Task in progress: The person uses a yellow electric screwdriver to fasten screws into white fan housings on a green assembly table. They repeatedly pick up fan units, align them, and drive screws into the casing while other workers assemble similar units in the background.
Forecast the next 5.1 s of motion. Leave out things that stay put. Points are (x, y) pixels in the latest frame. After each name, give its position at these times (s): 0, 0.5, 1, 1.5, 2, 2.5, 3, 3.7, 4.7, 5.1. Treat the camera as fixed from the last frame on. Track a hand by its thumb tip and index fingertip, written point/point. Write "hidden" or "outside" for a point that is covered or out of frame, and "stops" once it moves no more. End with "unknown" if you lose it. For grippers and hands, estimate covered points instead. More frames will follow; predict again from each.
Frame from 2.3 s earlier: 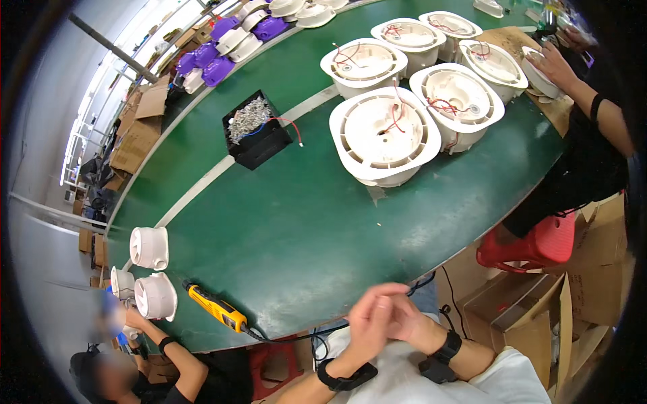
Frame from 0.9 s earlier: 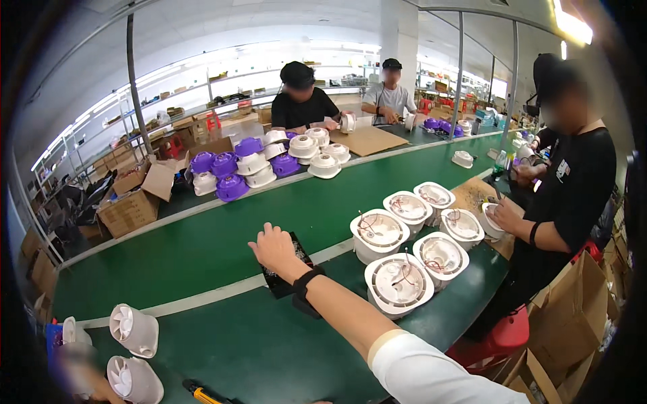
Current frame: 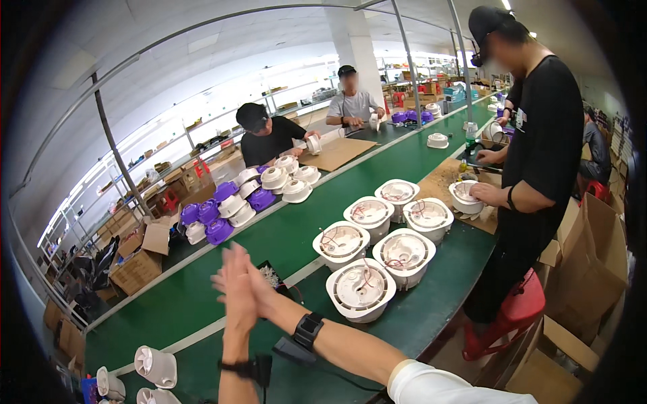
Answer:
yellow electric screwdriver: outside outside outside outside outside outside outside outside outside (144, 396)
white fan housing: (158, 398) (158, 398) (158, 398) (158, 398) (158, 398) (158, 398) (158, 398) (172, 402) (270, 369) (285, 364)
white fan housing: (156, 367) (156, 367) (156, 367) (156, 367) (156, 367) (156, 367) (156, 367) (160, 358) (240, 325) (240, 324)
left hand: (239, 277)/(232, 249) (197, 277)/(239, 253) (148, 399)/(132, 334) (218, 362)/(192, 340) (245, 394)/(226, 373) outside/(219, 403) outside/(261, 403) outside/(258, 403) outside (148, 382)/(151, 351)
right hand: (243, 256)/(219, 271) (289, 241)/(256, 244) (291, 287)/(242, 298) (280, 316)/(225, 342) (303, 320)/(253, 334) (272, 344)/(261, 342) (197, 365)/(198, 368) (166, 384)/(155, 368) (275, 354)/(252, 342) (297, 348)/(273, 338)

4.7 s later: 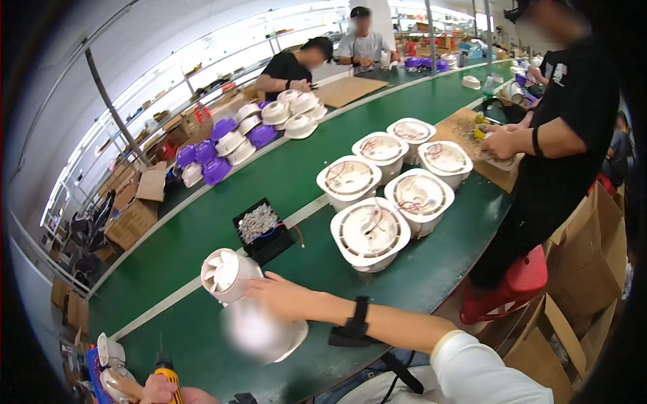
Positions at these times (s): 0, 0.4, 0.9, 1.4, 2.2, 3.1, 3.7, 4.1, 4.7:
yellow electric screwdriver: (168, 384) (148, 314) (160, 272) (170, 279) (203, 265) (216, 255) (202, 250) (195, 254) (196, 290)
white fan housing: (263, 325) (279, 321) (286, 304) (286, 298) (286, 290) (285, 290) (285, 289) (283, 287) (281, 302)
left hand: outside/(146, 398) (117, 359)/(121, 318) (144, 302)/(154, 260) (148, 304)/(190, 269) (187, 297)/(225, 267) (185, 309)/(221, 276) (195, 295)/(209, 267) (168, 310)/(197, 272) (182, 326)/(222, 285)
right hand: (269, 307)/(244, 294) (292, 302)/(266, 290) (306, 285)/(280, 268) (300, 273)/(285, 256) (303, 267)/(288, 259) (302, 268)/(288, 262) (302, 265)/(287, 260) (306, 271)/(285, 252) (297, 281)/(278, 266)

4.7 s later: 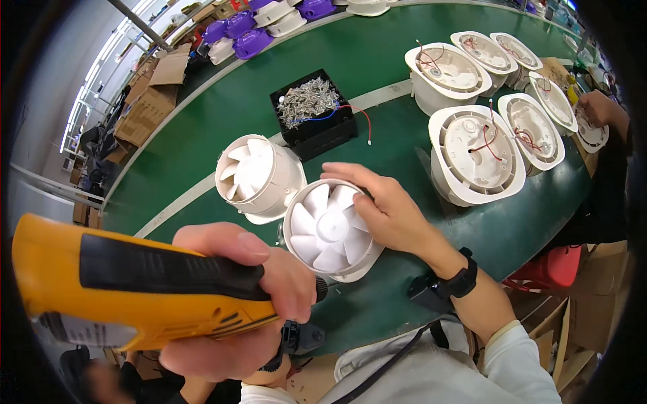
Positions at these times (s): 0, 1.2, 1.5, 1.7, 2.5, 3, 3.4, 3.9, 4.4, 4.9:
yellow electric screwdriver: (157, 288) (172, 253) (138, 244) (150, 240) (157, 235) (139, 240) (117, 293) (162, 286) (182, 293) (168, 257)
white fan housing: (333, 229) (342, 207) (348, 199) (349, 202) (349, 202) (350, 209) (351, 208) (346, 213) (357, 198) (360, 212)
left hand: (148, 364)/(236, 229) (183, 309)/(257, 202) (132, 291)/(198, 184) (147, 284)/(216, 181) (158, 276)/(227, 185) (149, 285)/(204, 176) (111, 354)/(165, 224) (169, 360)/(258, 218) (209, 361)/(261, 213) (170, 312)/(240, 192)
right hand: (361, 197)/(335, 170) (379, 186)/(355, 156) (382, 181)/(370, 145) (380, 176)/(369, 148) (386, 173)/(369, 149) (382, 170)/(373, 150) (383, 172)/(377, 141) (370, 182)/(348, 152) (388, 171)/(375, 132) (382, 164)/(375, 147)

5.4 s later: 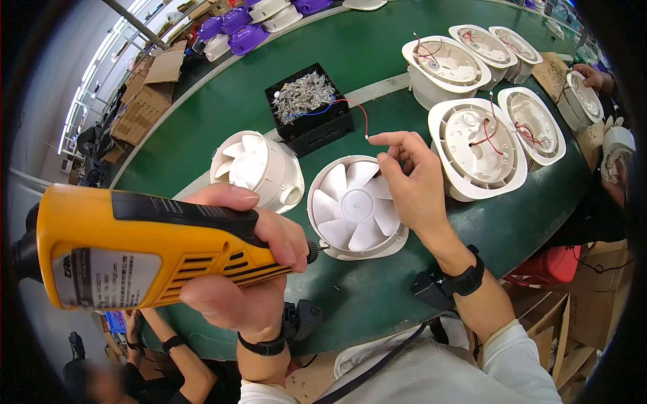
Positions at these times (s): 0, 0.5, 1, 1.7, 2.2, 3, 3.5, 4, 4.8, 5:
yellow electric screwdriver: (162, 249) (138, 247) (145, 239) (152, 233) (151, 235) (150, 239) (154, 256) (139, 239) (197, 306) (199, 306)
left hand: (161, 303)/(240, 191) (138, 296)/(209, 188) (145, 286)/(218, 186) (142, 285)/(217, 184) (158, 281)/(223, 183) (161, 278)/(209, 176) (181, 280)/(206, 179) (113, 275)/(175, 182) (216, 383)/(285, 233) (218, 381)/(287, 231)
right hand: (383, 159)/(376, 144) (380, 163)/(370, 145) (382, 163)/(371, 150) (381, 162)/(371, 152) (381, 162)/(371, 152) (387, 159)/(375, 152) (386, 161)/(374, 154) (386, 162)/(373, 154) (380, 170)/(367, 160) (380, 170)/(368, 160)

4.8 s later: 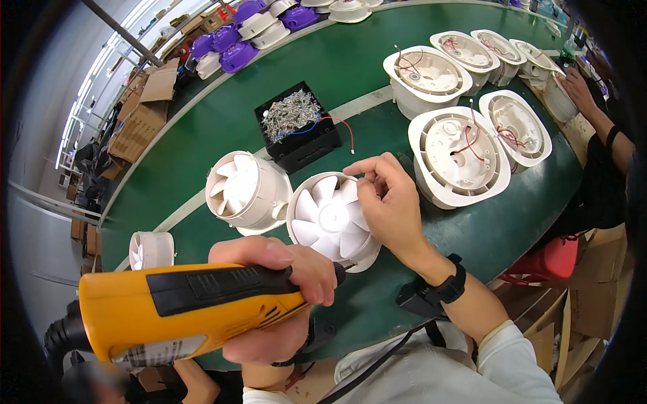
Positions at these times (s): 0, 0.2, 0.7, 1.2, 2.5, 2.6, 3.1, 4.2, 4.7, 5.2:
yellow electric screwdriver: (197, 308) (199, 307) (212, 286) (162, 308) (115, 287) (129, 278) (98, 308) (98, 319) (117, 302) (287, 247)
white fan housing: (334, 220) (339, 218) (344, 219) (344, 223) (339, 216) (344, 212) (332, 244) (336, 240) (376, 277) (431, 294)
left hand: (213, 375)/(271, 245) (215, 373)/(273, 244) (271, 349)/(309, 221) (196, 364)/(232, 212) (103, 293)/(119, 222) (106, 281)/(116, 224) (87, 318)/(97, 239) (89, 348)/(103, 255) (113, 335)/(148, 239) (327, 297)/(308, 238)
right hand: (365, 183)/(352, 174) (365, 183)/(353, 173) (359, 179)/(352, 171) (356, 178)/(354, 167) (285, 233)/(287, 220) (277, 236)/(280, 223) (377, 274)/(365, 263) (338, 179)/(336, 165) (407, 226)/(413, 224) (488, 272)/(482, 268)

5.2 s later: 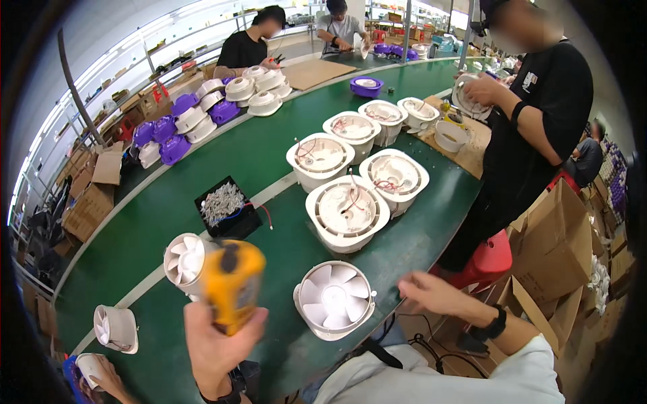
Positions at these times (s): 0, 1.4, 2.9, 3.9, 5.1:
yellow electric screwdriver: (233, 285) (312, 322) (214, 363) (299, 353) (158, 275)
white fan housing: (335, 300) (373, 314) (330, 227) (332, 206) (332, 206)
white fan housing: (190, 264) (190, 264) (190, 264) (190, 264) (294, 287)
left hand: (264, 313)/(245, 279) (309, 337)/(305, 293) (253, 369)/(241, 334) (266, 367)/(272, 315) (185, 288)/(155, 264)
right hand: (397, 286)/(398, 289) (385, 311)/(385, 283) (365, 240)/(350, 238) (331, 257)/(316, 249) (322, 312)/(324, 302)

